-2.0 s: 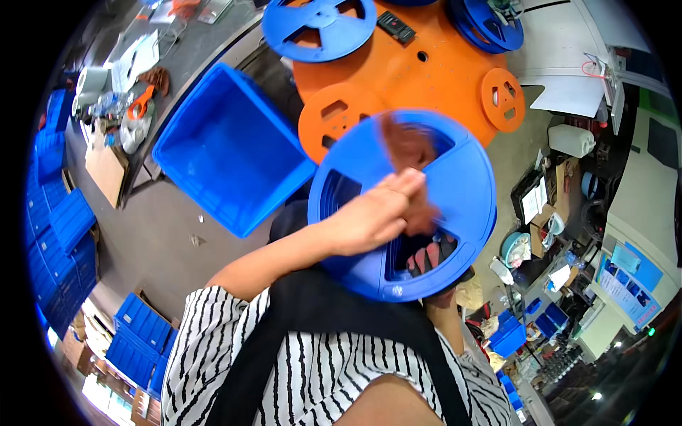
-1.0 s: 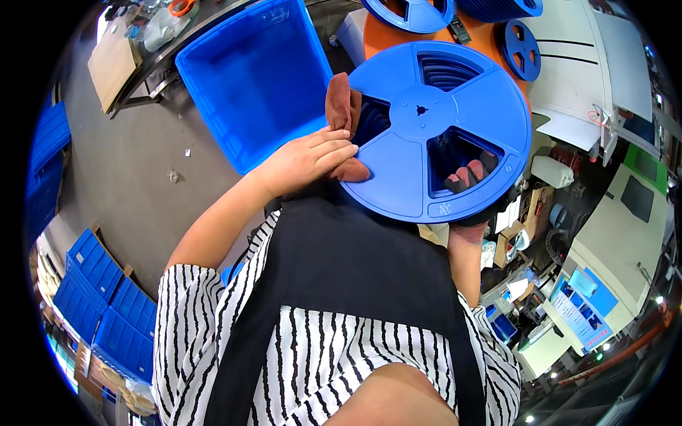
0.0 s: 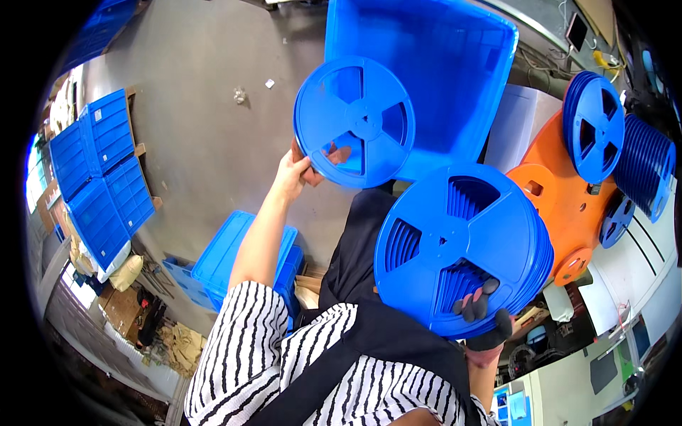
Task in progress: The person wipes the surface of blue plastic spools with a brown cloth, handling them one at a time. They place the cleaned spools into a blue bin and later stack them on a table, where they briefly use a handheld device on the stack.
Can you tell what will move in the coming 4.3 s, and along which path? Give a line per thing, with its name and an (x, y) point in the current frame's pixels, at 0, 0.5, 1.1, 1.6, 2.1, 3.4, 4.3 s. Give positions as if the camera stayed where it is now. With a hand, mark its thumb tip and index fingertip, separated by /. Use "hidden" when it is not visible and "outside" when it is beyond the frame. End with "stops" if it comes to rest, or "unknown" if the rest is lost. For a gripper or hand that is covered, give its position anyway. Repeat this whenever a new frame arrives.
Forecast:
brown cloth: (320, 158) (346, 151) (343, 111) (408, 132) (437, 243) (324, 237) (361, 150)
stack of blue spools: (460, 250) (454, 242) (446, 222) (459, 230) (470, 255) (441, 233) (434, 236)
blue plastic spool: (357, 122) (383, 123) (357, 104) stops
blue plastic spool: (448, 243) (444, 230) (447, 218) (462, 227) (472, 251) (370, 166) (372, 120)
left hand: (312, 156)/(312, 142) (341, 142)/(341, 132) (344, 121)/(346, 116) (397, 178)/(418, 152) (412, 294)/(445, 281) (322, 229)/(325, 206) (365, 145)/(366, 135)
right hand: (504, 312)/(491, 288) (478, 307)/(460, 288) (514, 293)/(494, 267) (507, 284)/(509, 281) (515, 305)/(508, 285) (472, 269)/(460, 243) (460, 287)/(452, 267)

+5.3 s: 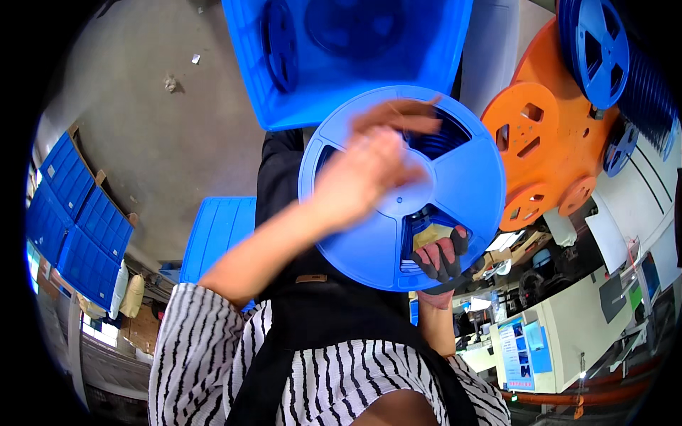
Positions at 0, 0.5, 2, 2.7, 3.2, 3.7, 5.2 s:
brown cloth: (394, 126) (325, 144) (311, 39) (340, 101) (313, 170) (229, 179) (314, 120)
stack of blue spools: (403, 189) (420, 172) (405, 181) (413, 185) (409, 190) (414, 191) (415, 177)
blue plastic spool: (403, 186) (421, 160) (310, 16) (347, 27) hidden hidden hidden
blue plastic spool: hidden hidden (395, 169) (416, 186) (406, 181) (315, 109) (346, 29)
left hand: (382, 190)/(398, 147) (321, 211)/(353, 186) (316, 54)/(312, 45) (382, 187)/(392, 124) (296, 242)/(337, 211) (260, 199)/(239, 142) (322, 197)/(345, 150)
right hand: (481, 254)/(463, 231) (507, 233)/(490, 208) (457, 243)/(438, 219) (476, 250)/(476, 265) (486, 248)/(486, 243) (469, 236)/(444, 200) (479, 245)/(480, 254)

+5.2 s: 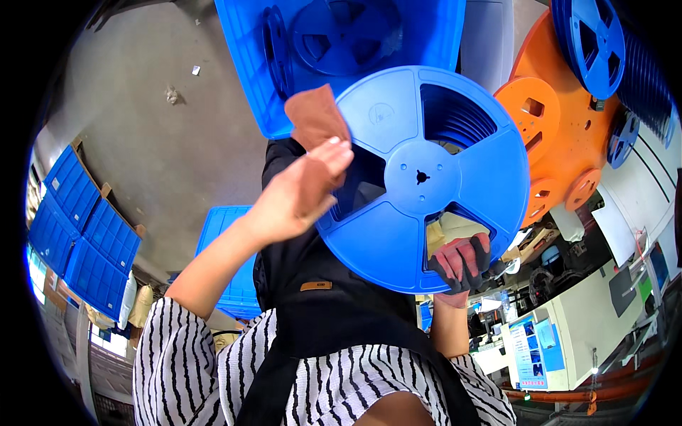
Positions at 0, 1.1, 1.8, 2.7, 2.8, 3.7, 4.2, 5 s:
brown cloth: (317, 126) (321, 152) (229, 179) (285, 93) (267, 106) (243, 181) (224, 168) (263, 133)
stack of blue spools: (420, 179) (407, 170) (417, 192) (399, 179) (400, 180) (421, 175) (411, 178) (402, 167)
blue plastic spool: (421, 177) (408, 155) (286, 117) (331, 37) (331, 37) hidden hidden hidden
blue plastic spool: hidden hidden (406, 184) (397, 177) (399, 179) (320, 120) (288, 98) (332, 38)
left hand: (327, 202)/(349, 154) (316, 205)/(345, 183) (234, 185)/(227, 148) (282, 114)/(270, 83) (280, 134)/(270, 94) (269, 186)/(255, 147) (238, 162)/(238, 139) (287, 160)/(290, 114)
right hand: (487, 244)/(488, 254) (510, 223)/(483, 190) (460, 244)/(440, 216) (490, 241)/(472, 232) (486, 236)/(476, 244) (467, 202)/(443, 168) (451, 217)/(438, 200) (502, 231)/(480, 203)

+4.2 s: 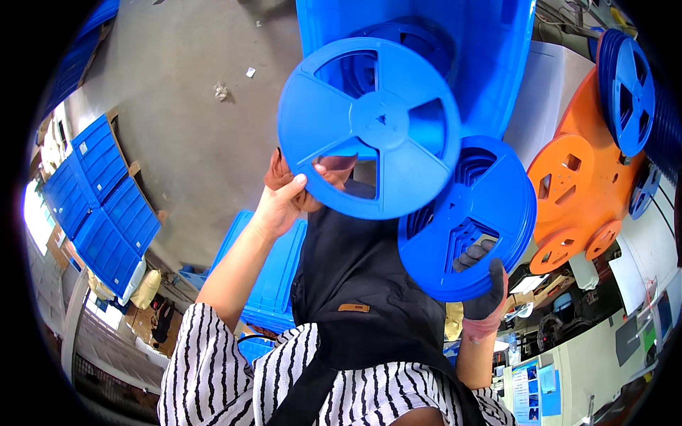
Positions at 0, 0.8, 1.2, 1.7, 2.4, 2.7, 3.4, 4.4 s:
brown cloth: (290, 179) (345, 155) (369, 198) (308, 199) (312, 129) (349, 114) (380, 174) (305, 207)
stack of blue spools: (467, 218) (459, 207) (455, 207) (488, 225) (483, 210) (471, 208) (454, 212) (495, 213)
blue plastic spool: (373, 126) (412, 74) (412, 74) hidden hidden hidden hidden hidden
blue plastic spool: (460, 211) (459, 207) (453, 199) (406, 130) (374, 99) (419, 90) (419, 90) hidden
blue plastic spool: hidden hidden hidden (481, 222) (474, 205) (468, 208) (447, 204) (376, 146)
left hand: (306, 177)/(307, 153) (363, 185)/(375, 143) (360, 249)/(386, 235) (307, 197)/(305, 168) (338, 131)/(331, 110) (359, 118)/(354, 103) (389, 238)/(410, 203) (306, 207)/(311, 188)
right hand: (498, 258)/(487, 241) (536, 274)/(523, 248) (543, 259)/(525, 234) (520, 266)/(500, 244) (530, 268)/(512, 237) (539, 277)/(527, 252) (536, 266)/(523, 243) (496, 269)/(500, 246)

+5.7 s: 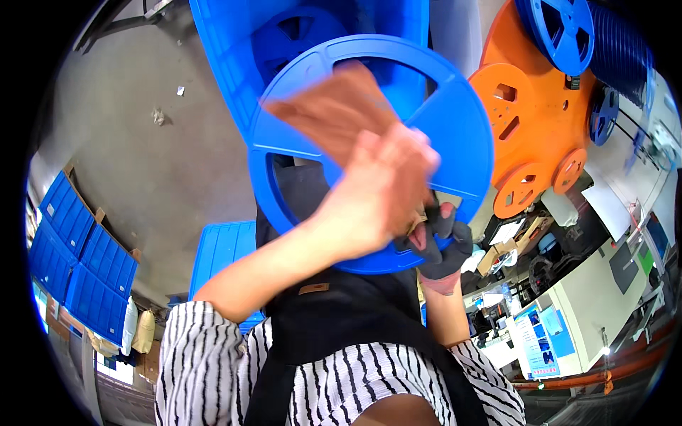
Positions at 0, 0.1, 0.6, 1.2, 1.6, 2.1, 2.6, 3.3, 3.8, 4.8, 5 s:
brown cloth: (346, 122) (373, 136) (308, 162) (247, 197) (220, 148) (283, 97) (281, 105) (260, 130) (312, 67) (356, 53) (276, 36)
stack of blue spools: (371, 151) (370, 152) (424, 127) (290, 90) (259, 70) (278, 62) hidden hidden hidden hidden hidden
short stack of blue spools: (557, 30) (557, 30) (557, 30) (557, 30) (557, 30) (557, 30) (557, 30) (557, 30) (557, 30) (530, 67) (464, 92)
blue plastic spool: hidden hidden hidden hidden hidden hidden hidden hidden outside (558, 57) (495, 90)
left hand: (383, 194)/(400, 134) (406, 209)/(437, 160) (326, 218)/(346, 180) (243, 186)/(242, 169) (239, 139)/(228, 121) (299, 99)/(276, 90) (290, 113)/(273, 95) (260, 134)/(239, 113) (325, 77)/(306, 55) (359, 70)/(334, 37) (325, 96)/(310, 38)
right hand: (465, 225)/(453, 214) (459, 227)/(446, 219) (529, 168)/(516, 163) (494, 137)/(460, 114) (400, 86)/(389, 80) (362, 20)/(366, 7) (333, 49)/(346, 42) (287, 83)/(300, 78) (476, 30)/(509, 13) (621, 150)/(610, 120) (583, 174)/(577, 151)

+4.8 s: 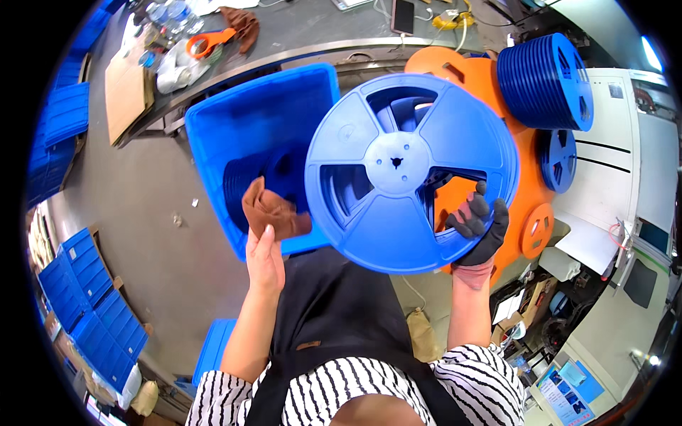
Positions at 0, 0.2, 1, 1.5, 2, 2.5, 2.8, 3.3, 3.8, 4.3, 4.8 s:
brown cloth: (272, 213) (227, 215) (271, 279) (230, 284) (228, 266) (251, 219) (230, 226) (322, 253) (267, 272) (224, 279) (261, 214)
short stack of blue spools: (410, 173) (355, 218) (340, 247) (350, 251) (348, 260) (335, 258) (337, 253) (318, 264) (334, 254) (350, 255) (351, 238)
blue plastic spool: (400, 165) (348, 217) (337, 240) (236, 240) (236, 224) (265, 196) (265, 196) (265, 196) (265, 196) hidden hidden
blue plastic spool: hidden hidden hidden (338, 253) (340, 257) (327, 255) (336, 254) (317, 264) (325, 247) (267, 226) (284, 191)
left hand: (269, 226)/(263, 202) (250, 243)/(243, 213) (264, 300)/(271, 280) (231, 289)/(234, 274) (232, 263)/(234, 248) (257, 224)/(257, 220) (240, 236)/(235, 222) (328, 289)/(323, 247) (276, 298)/(276, 273) (224, 275)/(230, 259) (270, 215)/(271, 213)
right hand: (500, 205)/(477, 185) (460, 246)/(438, 231) (432, 284)/(411, 272) (394, 269)/(370, 252) (391, 295)/(372, 279) (383, 293)/(369, 280) (416, 297)/(400, 285) (405, 304)/(377, 282) (418, 273)/(389, 256) (383, 278)/(365, 267) (387, 264)/(373, 257)

